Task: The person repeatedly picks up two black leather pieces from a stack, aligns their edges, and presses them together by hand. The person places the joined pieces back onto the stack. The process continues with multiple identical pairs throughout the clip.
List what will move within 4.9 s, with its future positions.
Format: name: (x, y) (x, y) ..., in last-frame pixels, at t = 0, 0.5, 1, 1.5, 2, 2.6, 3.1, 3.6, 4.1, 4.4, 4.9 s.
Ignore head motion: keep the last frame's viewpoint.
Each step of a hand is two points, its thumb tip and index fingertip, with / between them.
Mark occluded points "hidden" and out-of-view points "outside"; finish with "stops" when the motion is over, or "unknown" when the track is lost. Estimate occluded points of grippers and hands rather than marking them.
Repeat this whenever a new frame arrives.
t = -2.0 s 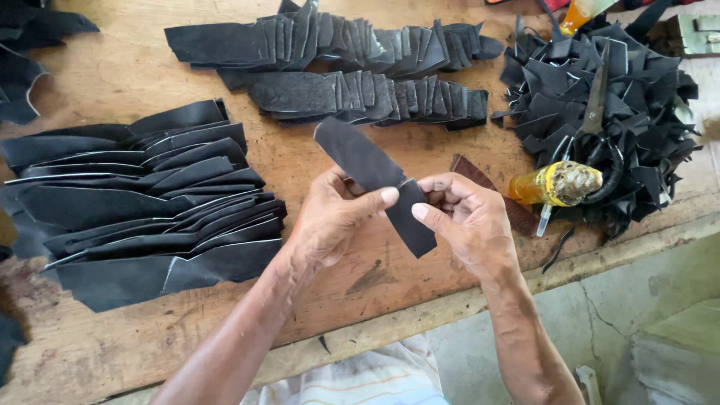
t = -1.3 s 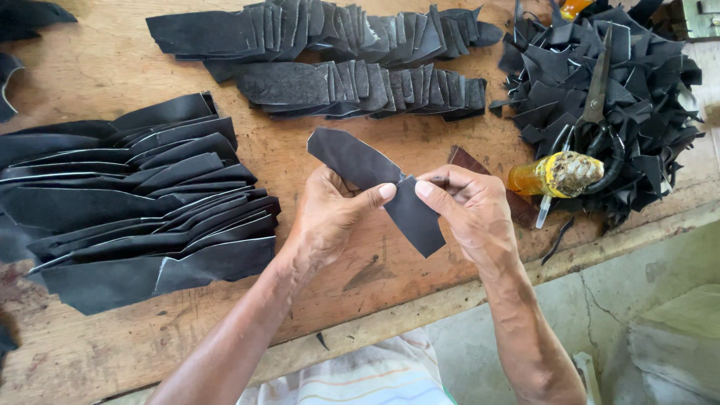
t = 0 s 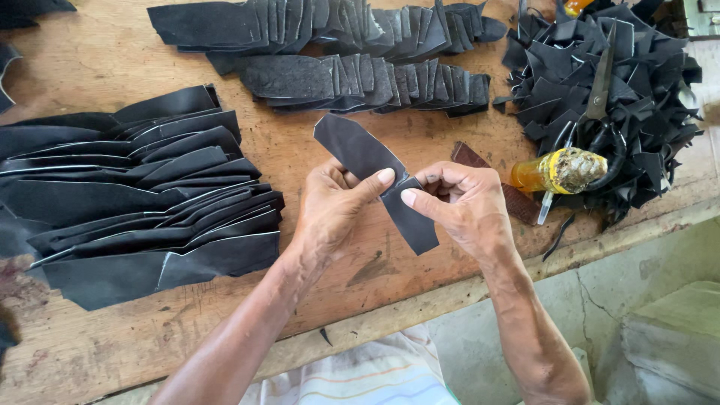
joined black leather strip: (382, 180) (381, 178) (378, 175) (376, 174) (372, 170) (378, 170) (376, 176) (375, 175) (379, 168) (381, 175) (387, 171)
left hand: (388, 175)/(383, 167) (393, 185)/(383, 167) (389, 181)/(381, 164) (388, 181)/(380, 162) (385, 176)/(376, 161) (385, 175)/(387, 164) (379, 166)/(379, 163) (390, 176)/(383, 165) (384, 174)/(382, 148) (387, 181)/(387, 160) (371, 164)/(382, 156)
right hand: (407, 198)/(407, 184) (412, 190)/(408, 181) (408, 188)/(404, 179) (405, 187)/(402, 178) (400, 182)/(397, 175) (405, 184)/(399, 177) (406, 186)/(398, 179) (406, 186)/(402, 179) (402, 196)/(399, 174) (403, 193)/(403, 192) (411, 201)/(409, 189)

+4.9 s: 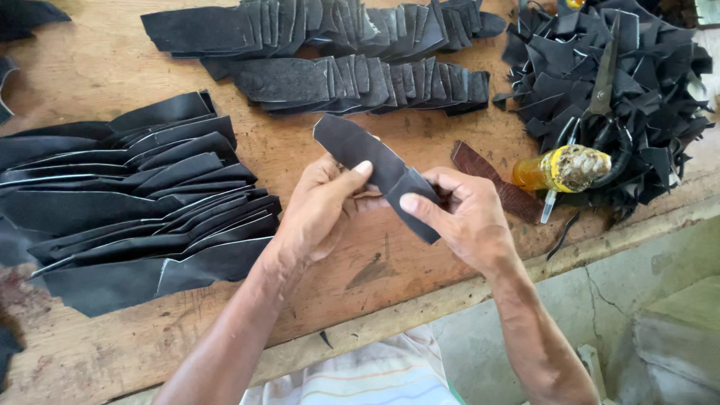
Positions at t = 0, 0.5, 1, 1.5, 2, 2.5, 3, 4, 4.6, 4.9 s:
joined black leather strip: (382, 173) (382, 190) (393, 183) (272, 313) (153, 272) (159, 268) stops
black leather piece: (191, 29) (191, 29) (191, 29) (191, 29) (191, 29) (185, 25) outside (367, 206) (374, 223) (385, 232)
black leather piece: hidden hidden hidden hidden hidden hidden (209, 29) (481, 173) (485, 180) (466, 187)
left hand: (367, 167)/(378, 158) (398, 194)/(392, 173) (400, 212)/(396, 172) (249, 319)/(239, 312) (199, 294)/(185, 227) (218, 22)/(222, 15) outside (365, 195)/(359, 196) (388, 221)/(399, 199) (395, 224)/(407, 210)
right hand: (408, 203)/(407, 191) (412, 200)/(409, 195) (421, 208)/(419, 198) (325, 289)/(316, 270) (231, 205)/(221, 186) (256, 28)/(245, 17) (256, 36)/(257, 14) (506, 175)/(511, 164) (473, 195)/(489, 167) (450, 199)/(459, 177)

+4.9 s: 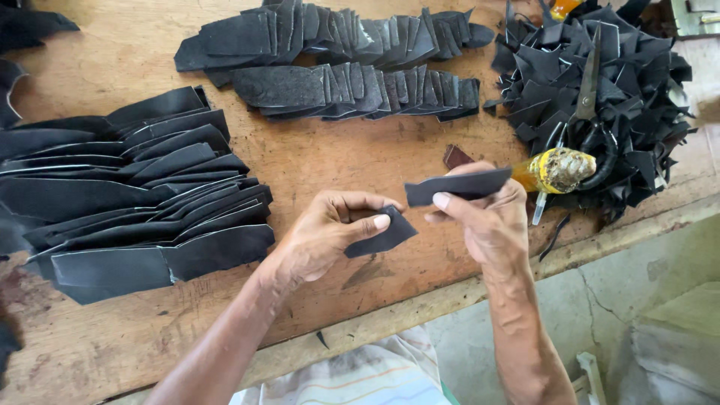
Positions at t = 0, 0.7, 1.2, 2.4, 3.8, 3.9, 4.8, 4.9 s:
black leather piece: (457, 187) (452, 177) (445, 176) (442, 177) (434, 178) (434, 179) (438, 173) (438, 174)
right hand: (443, 199)/(451, 177) (431, 201)/(440, 178) (420, 202)/(431, 180) (413, 202)/(425, 182) (413, 208)/(419, 189) (414, 209)/(419, 192) (411, 205)/(418, 182) (410, 206)/(417, 185)

